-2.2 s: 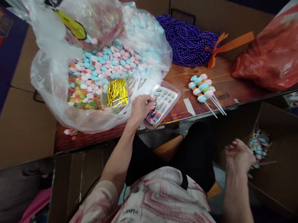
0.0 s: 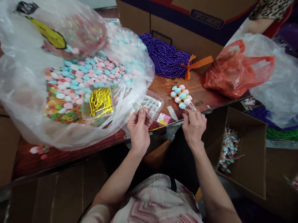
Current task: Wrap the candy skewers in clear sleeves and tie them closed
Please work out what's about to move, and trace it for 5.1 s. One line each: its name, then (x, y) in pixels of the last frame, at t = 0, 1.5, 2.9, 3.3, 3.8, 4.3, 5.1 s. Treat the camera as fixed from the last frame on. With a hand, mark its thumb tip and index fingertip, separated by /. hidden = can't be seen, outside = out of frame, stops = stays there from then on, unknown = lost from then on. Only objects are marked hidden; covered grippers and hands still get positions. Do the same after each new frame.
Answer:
pastel candy skewer: (178, 101) (162, 123) (153, 121) (150, 122) stops
clear printed sleeve: (153, 115) (141, 115) (141, 113) (141, 112) (140, 112) (140, 111) (142, 112)
left hand: (145, 108)/(144, 113) (131, 104)/(134, 112) (138, 106)/(139, 110) (143, 109)/(141, 110) (139, 108)/(140, 110) (142, 108)/(145, 111) (150, 113)/(146, 112)
right hand: (183, 114)/(183, 113) (177, 131)/(174, 132) (166, 134)/(163, 134) (162, 135)/(160, 140) (158, 138)/(155, 139) (157, 134)/(155, 134) (157, 135)/(151, 122)

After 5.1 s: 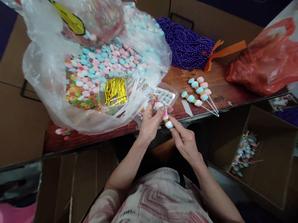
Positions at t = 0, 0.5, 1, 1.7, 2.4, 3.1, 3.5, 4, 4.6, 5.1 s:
pastel candy skewer: (164, 115) (165, 113) (165, 110) (163, 108) (159, 104) (157, 96) (151, 96) (136, 97) (73, 106) (59, 98)
clear printed sleeve: (158, 105) (159, 104) (161, 102) (160, 102) (158, 101) (156, 95) (151, 96) (136, 97) (71, 105) (57, 96)
left hand: (168, 106)/(162, 105) (169, 105)/(166, 107) (166, 104)/(168, 108) (163, 101)/(165, 106) (163, 103)/(165, 107) (161, 108)/(160, 119) (159, 114)/(156, 121) (147, 109)/(151, 117) (77, 114)/(93, 110) (61, 113)/(78, 111)
right hand: (171, 129)/(167, 116) (171, 125)/(172, 121) (171, 122)/(173, 125) (168, 121)/(170, 128) (167, 128)/(164, 135) (164, 118)/(160, 126) (161, 118)/(160, 129) (150, 118)/(152, 130) (106, 117)/(115, 126) (119, 94)/(120, 95)

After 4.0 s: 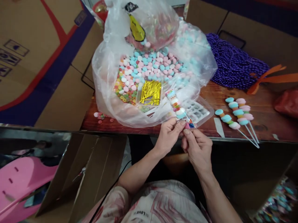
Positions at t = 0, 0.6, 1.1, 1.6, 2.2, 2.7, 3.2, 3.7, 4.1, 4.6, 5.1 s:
pastel candy skewer: (176, 105) (123, 100) (116, 91) (119, 90) (171, 106) (196, 120) (208, 129) (205, 126) (209, 123) (234, 132) (252, 176)
clear printed sleeve: (176, 105) (122, 99) (115, 89) (118, 88) (172, 103) (197, 118) (210, 126) (207, 124) (212, 120) (236, 129) (252, 175)
gold twist tie: hidden hidden hidden (151, 94) (157, 117) (183, 136) (190, 139) (196, 142) (202, 144) (223, 152) hidden
left hand: (188, 121)/(186, 128) (129, 108)/(138, 108) (115, 104)/(123, 105) (118, 102)/(122, 104) (165, 120)/(163, 122) (188, 134)/(184, 133) (201, 137)/(192, 134) (194, 137)/(192, 135) (206, 141)/(196, 138) (230, 151)/(216, 147) (251, 168)/(238, 187)
right hand: (185, 130)/(183, 142) (145, 117)/(149, 127) (153, 97)/(154, 98) (151, 95)/(153, 95) (167, 123)/(168, 127) (187, 135)/(183, 135) (196, 141)/(189, 131) (192, 137)/(191, 134) (207, 143)/(204, 143) (229, 154)/(217, 150) (257, 182)/(250, 182)

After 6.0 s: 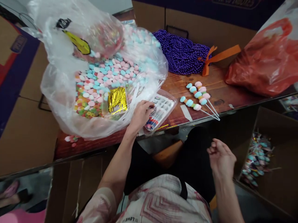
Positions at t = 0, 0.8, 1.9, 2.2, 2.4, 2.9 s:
clear printed sleeve: (153, 118) (159, 116) (148, 117) (141, 119) (140, 121) (138, 122)
pastel candy skewer: (190, 103) (190, 103) (190, 103) (191, 104) (195, 94) (192, 78)
left hand: (150, 110)/(154, 107) (156, 108)/(155, 111) (147, 108)/(145, 114) (137, 106)/(139, 115) (132, 108)/(134, 113) (129, 110)/(130, 113)
right hand: (215, 142)/(215, 140) (157, 122)/(157, 117) (185, 109)/(184, 112) (203, 110)/(201, 112) (207, 101)/(204, 103) (203, 69)/(206, 76)

